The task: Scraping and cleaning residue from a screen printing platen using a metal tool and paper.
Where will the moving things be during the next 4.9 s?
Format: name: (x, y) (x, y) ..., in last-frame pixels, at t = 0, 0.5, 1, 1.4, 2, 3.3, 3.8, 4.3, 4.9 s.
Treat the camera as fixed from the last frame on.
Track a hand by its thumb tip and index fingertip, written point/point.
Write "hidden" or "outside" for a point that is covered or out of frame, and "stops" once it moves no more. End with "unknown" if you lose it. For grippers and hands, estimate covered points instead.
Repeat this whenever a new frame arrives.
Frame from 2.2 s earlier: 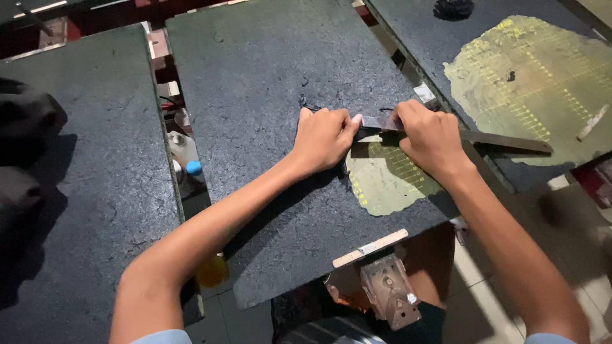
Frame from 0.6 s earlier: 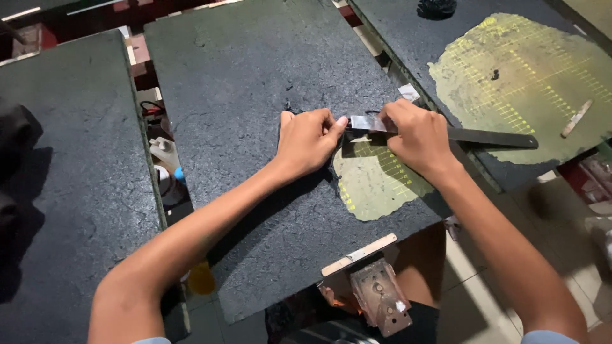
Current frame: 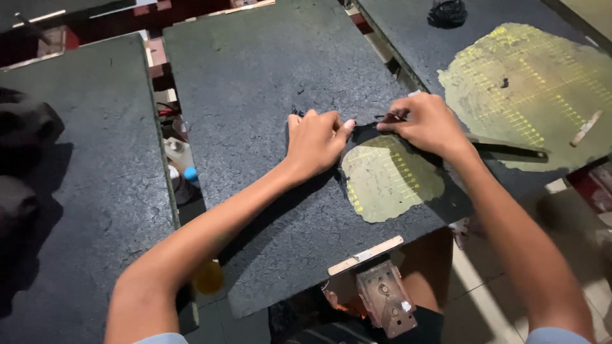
long steel ruler: (469, 137) (476, 135) (475, 152) (484, 166) (469, 157) (480, 176) (479, 193) (497, 213) (501, 206)
left hand: (352, 125)/(337, 135) (355, 128)/(342, 146) (375, 148)/(345, 132) (358, 142)/(342, 139) (351, 136)/(342, 135) (347, 135)/(341, 131) (361, 120)/(349, 113) (388, 148)/(383, 129) (387, 133)/(375, 126)
right hand: (379, 131)/(389, 124) (382, 131)/(388, 105) (405, 133)/(417, 116) (381, 174)/(386, 161) (369, 161)/(378, 157) (394, 149)/(401, 149) (416, 148)/(428, 151) (424, 144)/(439, 148) (421, 146)/(435, 148)

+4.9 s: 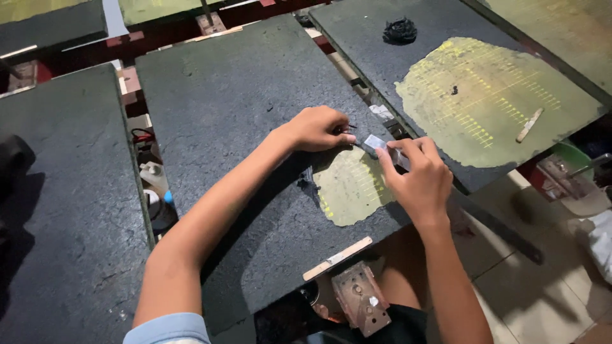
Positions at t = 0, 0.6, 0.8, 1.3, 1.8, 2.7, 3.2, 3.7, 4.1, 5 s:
long steel ruler: (455, 198) (445, 175) (447, 178) (444, 186) (443, 193) (451, 209) (450, 207) (450, 207) (449, 207) (429, 228)
left hand: (352, 140)/(341, 135) (349, 137)/(342, 131) (352, 134)/(341, 128) (350, 133)/(341, 131) (351, 130)/(343, 130) (296, 96)/(287, 72) (325, 177)/(294, 178) (295, 168)/(294, 147) (306, 176)/(306, 175) (304, 163)/(293, 174)
right hand: (380, 150)/(393, 151) (351, 156)/(355, 153) (360, 151)/(369, 153) (360, 151)/(370, 155) (364, 155)/(376, 157) (370, 163)/(381, 159) (367, 164)/(382, 158) (368, 164)/(381, 159) (369, 165)/(383, 159) (331, 179)/(338, 172)

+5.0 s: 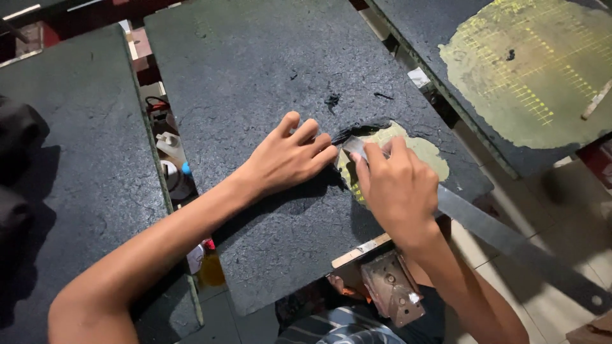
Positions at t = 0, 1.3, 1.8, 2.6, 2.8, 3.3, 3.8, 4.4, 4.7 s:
long steel ruler: (473, 222) (463, 219) (465, 217) (474, 210) (457, 221) (456, 226) (455, 231) (463, 222) (453, 226)
left hand: (333, 144)/(320, 155) (329, 143)/(323, 150) (331, 142)/(320, 148) (326, 144)/(320, 147) (325, 143)/(317, 146) (319, 143)/(318, 146) (324, 142)/(318, 146) stops
right hand: (361, 161)/(369, 153) (358, 157)/(370, 149) (358, 154)/(371, 146) (359, 150)/(374, 145) (353, 164)/(365, 162) (352, 163)/(361, 163) (352, 169)/(362, 169) (350, 166)/(358, 161) (349, 163)/(359, 157)

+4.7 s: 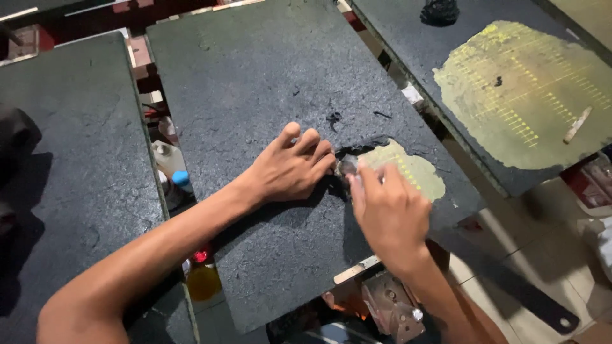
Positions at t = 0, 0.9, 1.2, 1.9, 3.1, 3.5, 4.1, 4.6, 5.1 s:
long steel ruler: (454, 244) (507, 243) (474, 229) (476, 233) (476, 206) (467, 196) (477, 201) (473, 207) (471, 202)
left hand: (330, 160)/(321, 161) (341, 207)/(359, 178) (337, 180)/(336, 185) (351, 193)/(339, 187) (337, 184)/(328, 190) (336, 185)/(334, 190) (337, 178)/(327, 185) (325, 183)/(334, 195) (344, 201)/(343, 193)
right hand: (352, 179)/(362, 174) (399, 207)/(401, 190) (376, 186)/(380, 174) (377, 184)/(386, 173) (370, 203)/(366, 185) (363, 193)/(359, 176) (376, 204)/(369, 189) (366, 199)/(360, 185) (368, 191)/(365, 172)

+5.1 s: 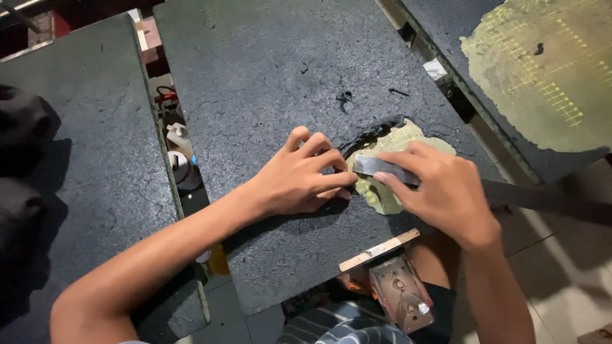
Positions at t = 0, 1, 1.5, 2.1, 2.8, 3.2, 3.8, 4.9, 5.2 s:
long steel ruler: (492, 191) (522, 223) (508, 116) (463, 98) (459, 122) (478, 116) (455, 122) (420, 98) (417, 97)
left hand: (351, 188)/(349, 180) (338, 171)/(338, 174) (345, 173)/(336, 176) (340, 169)/(329, 171) (344, 169)/(330, 170) (346, 173)/(331, 167) (343, 168)/(327, 170) stops
right hand: (378, 177)/(375, 157) (403, 215)/(399, 196) (373, 174)/(399, 175) (365, 158)/(397, 170) (369, 164)/(392, 181) (384, 146)/(403, 166) (369, 163)/(395, 184) (355, 186)/(391, 186) (357, 183)/(391, 186)

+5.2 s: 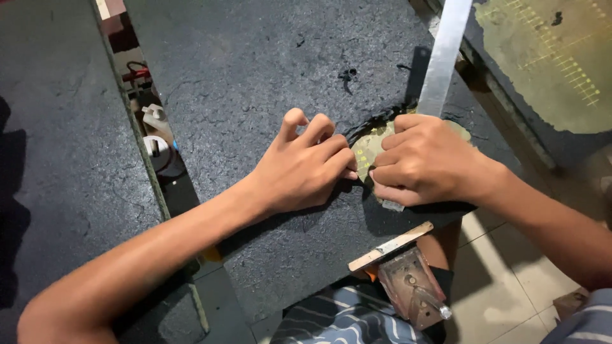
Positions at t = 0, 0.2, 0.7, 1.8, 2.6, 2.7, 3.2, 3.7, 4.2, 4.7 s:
long steel ruler: (438, 76) (445, 78) (443, 50) (542, 42) (590, 242) (576, 265) (552, 257) (528, 287) (490, 281) (452, 256)
left hand: (355, 157)/(337, 163) (355, 157)/(338, 161) (353, 161)/(338, 161) (357, 157)/(346, 165) (373, 176)/(371, 151) (381, 173)/(385, 148) (401, 104)/(399, 94) (449, 102)/(444, 63) (438, 116)/(436, 115) (436, 110)/(442, 93)
right hand: (367, 175)/(405, 178) (367, 177)/(408, 181) (372, 180)/(409, 171) (413, 133)/(447, 125) (490, 173)/(497, 137) (482, 169)/(489, 137) (516, 145)/(468, 129) (462, 160)/(469, 155) (462, 160)/(460, 151) (448, 159)/(436, 142)

